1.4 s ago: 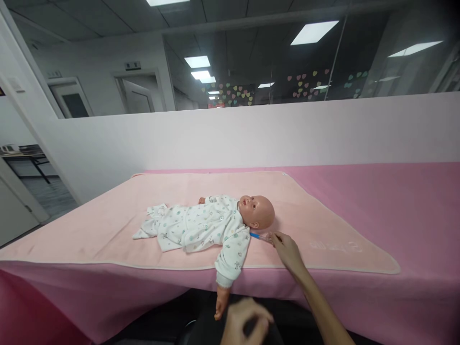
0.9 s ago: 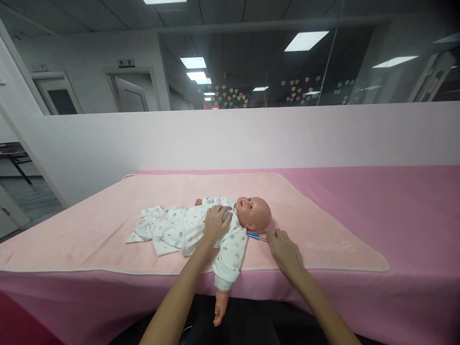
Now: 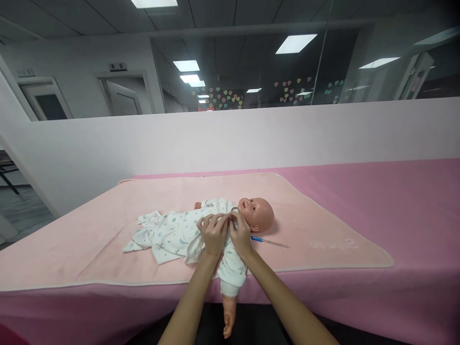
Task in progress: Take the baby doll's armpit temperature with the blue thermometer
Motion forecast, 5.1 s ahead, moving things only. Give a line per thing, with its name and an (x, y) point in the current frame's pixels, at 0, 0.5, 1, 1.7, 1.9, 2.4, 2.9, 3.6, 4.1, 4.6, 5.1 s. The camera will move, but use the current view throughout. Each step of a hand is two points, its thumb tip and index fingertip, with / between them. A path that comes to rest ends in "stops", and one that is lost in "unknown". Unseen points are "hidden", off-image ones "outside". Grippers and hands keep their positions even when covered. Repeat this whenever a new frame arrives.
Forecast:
left hand: (226, 219)/(229, 216) (228, 220)/(230, 220) (225, 224)/(227, 221) (217, 225)/(219, 226) (216, 224)/(218, 226) (206, 229)/(210, 227) (203, 232)/(206, 233) (200, 231)/(205, 232) (200, 230)/(205, 232) (195, 220)/(200, 213) (226, 226)/(227, 220)
right hand: (232, 219)/(229, 214) (235, 219)/(234, 216) (239, 219)/(234, 218) (224, 228)/(217, 224) (223, 226)/(218, 225) (227, 225)/(222, 224) (210, 235)/(199, 230) (206, 233)/(201, 229) (208, 231)/(202, 229) (271, 241)/(261, 233) (291, 247)/(285, 247)

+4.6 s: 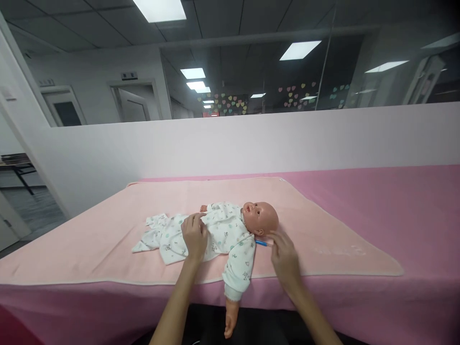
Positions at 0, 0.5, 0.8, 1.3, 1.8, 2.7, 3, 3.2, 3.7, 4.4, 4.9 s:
thermometer with blue end: (270, 244) (279, 248) (275, 226) hidden hidden hidden hidden hidden hidden hidden hidden
left hand: (201, 222)/(206, 215) (231, 228)/(232, 223) (211, 207)/(211, 210) (216, 197)/(219, 194) (197, 223)/(197, 220) (212, 205)/(211, 210) (208, 204)/(207, 210) (205, 207)/(207, 212) (212, 207)/(213, 205) (211, 206)/(211, 208) (207, 210)/(210, 209)
right hand: (275, 244)/(265, 236) (296, 251)/(290, 251) (292, 229)/(285, 226) (232, 204)/(230, 198) (239, 213)/(234, 214) (257, 197)/(253, 201) (261, 197)/(254, 203) (263, 196)/(256, 200) (262, 198)/(256, 205) (263, 198)/(255, 203) (266, 194)/(259, 199)

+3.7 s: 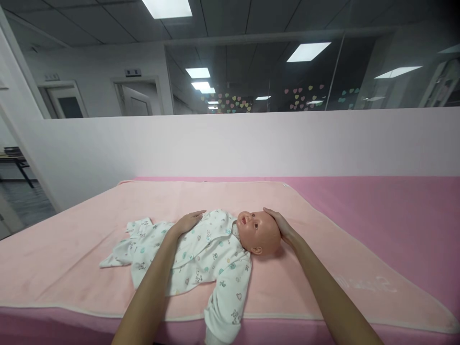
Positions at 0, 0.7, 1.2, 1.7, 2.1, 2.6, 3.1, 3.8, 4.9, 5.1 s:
right hand: (263, 209)/(255, 216) (263, 209)/(254, 214) (268, 205)/(259, 210) (268, 206)/(259, 210) (263, 209)/(254, 214) (275, 201)/(263, 205) (263, 209)/(254, 215) (278, 200)/(264, 204) (262, 210)/(254, 215) (264, 208)/(254, 213)

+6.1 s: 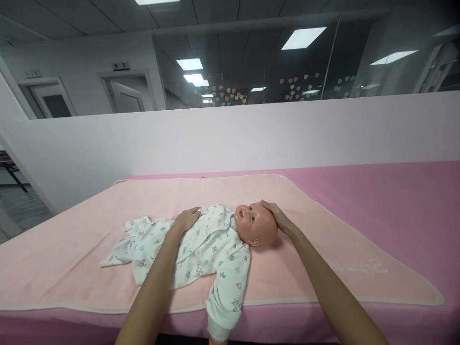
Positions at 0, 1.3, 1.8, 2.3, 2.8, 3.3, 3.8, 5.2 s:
thermometer with blue end: hidden hidden hidden hidden hidden (209, 198) (201, 193) (282, 273)
left hand: (200, 212)/(203, 210) (208, 207)/(210, 198) (218, 208)/(219, 211) unknown
right hand: (261, 200)/(251, 207) (265, 199)/(256, 206) (263, 201)/(259, 205) (214, 215)/(213, 215) (214, 216)/(215, 213) (227, 185)/(234, 207) (224, 190)/(225, 200) (225, 227)/(221, 215)

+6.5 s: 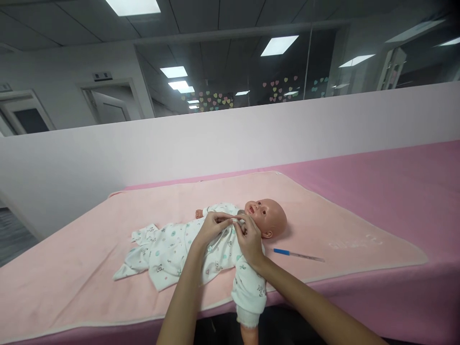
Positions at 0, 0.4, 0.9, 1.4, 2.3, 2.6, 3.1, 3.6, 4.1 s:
left hand: (234, 221)/(237, 218) (233, 219)/(236, 216) (228, 214)/(231, 212) (236, 223)/(237, 215) stops

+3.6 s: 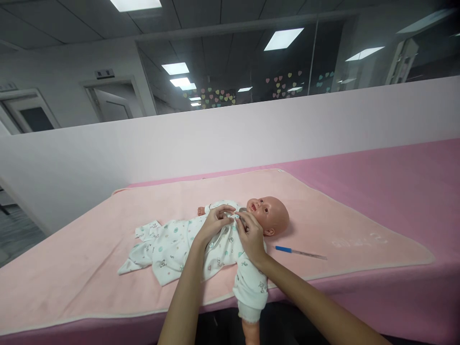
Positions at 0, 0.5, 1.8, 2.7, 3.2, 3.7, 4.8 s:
left hand: (235, 220)/(236, 210) (235, 221)/(236, 212) (225, 231)/(227, 222) (224, 226)/(221, 225) (224, 225)/(223, 225) (223, 222)/(224, 226) (226, 232)/(228, 227)
right hand: (240, 220)/(234, 213) (240, 219)/(234, 213) (229, 230)/(223, 228) (233, 232)/(227, 232) (231, 228)/(223, 229) (227, 224)/(224, 224) (229, 227)/(226, 227)

